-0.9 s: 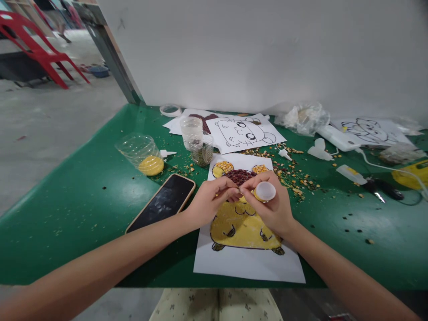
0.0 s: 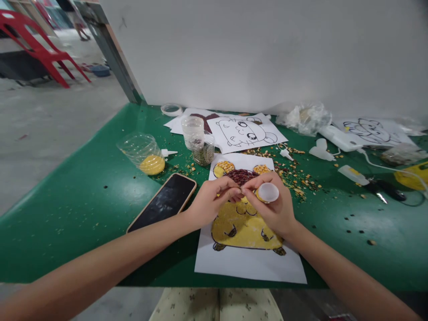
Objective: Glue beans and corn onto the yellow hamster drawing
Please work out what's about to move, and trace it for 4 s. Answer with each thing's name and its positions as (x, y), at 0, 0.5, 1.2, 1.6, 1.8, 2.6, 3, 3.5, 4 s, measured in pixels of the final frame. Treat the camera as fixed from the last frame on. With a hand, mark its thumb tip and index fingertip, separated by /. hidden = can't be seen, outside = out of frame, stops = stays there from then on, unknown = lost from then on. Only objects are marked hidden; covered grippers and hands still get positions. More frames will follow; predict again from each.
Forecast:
small white glue bottle with yellow label: (267, 193) (269, 194) (266, 194) (275, 193) (283, 183) (309, 174) stops
left hand: (241, 190)/(241, 197) (241, 189)/(242, 196) (242, 189)/(242, 196) (238, 184)/(241, 187) (238, 185)/(241, 189) (238, 185)/(240, 189) (242, 190)/(245, 194) stops
right hand: (247, 192)/(252, 188) (248, 193)/(253, 189) (248, 192)/(253, 188) (255, 188)/(260, 183) (264, 179)/(270, 175) (257, 180)/(252, 171) (247, 192)/(243, 191) stops

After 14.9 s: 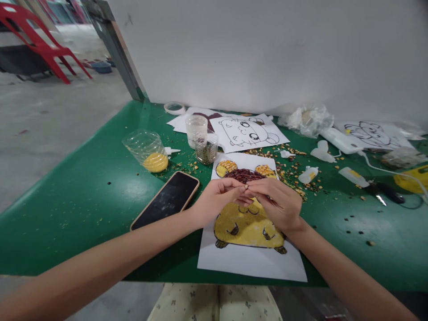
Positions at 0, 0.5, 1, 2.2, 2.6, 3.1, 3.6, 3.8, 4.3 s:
right hand: (256, 191)/(248, 193) (255, 191)/(248, 193) (252, 187)/(246, 191) (254, 198)/(248, 195) (254, 201)/(249, 196) (253, 200)/(247, 195) (252, 200)/(247, 194) (254, 200)/(248, 195) (255, 196)/(248, 195)

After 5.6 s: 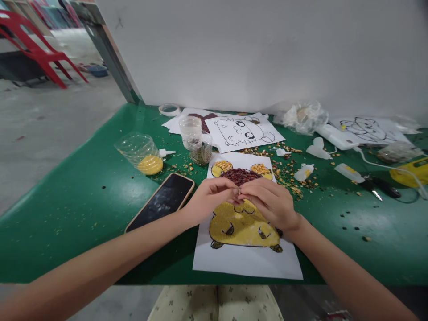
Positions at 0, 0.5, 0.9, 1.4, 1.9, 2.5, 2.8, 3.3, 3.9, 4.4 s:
right hand: (247, 197)/(240, 195) (245, 194)/(241, 193) (244, 194)/(240, 193) (245, 195)/(240, 195) (242, 194)/(241, 196) (245, 189)/(238, 187) stops

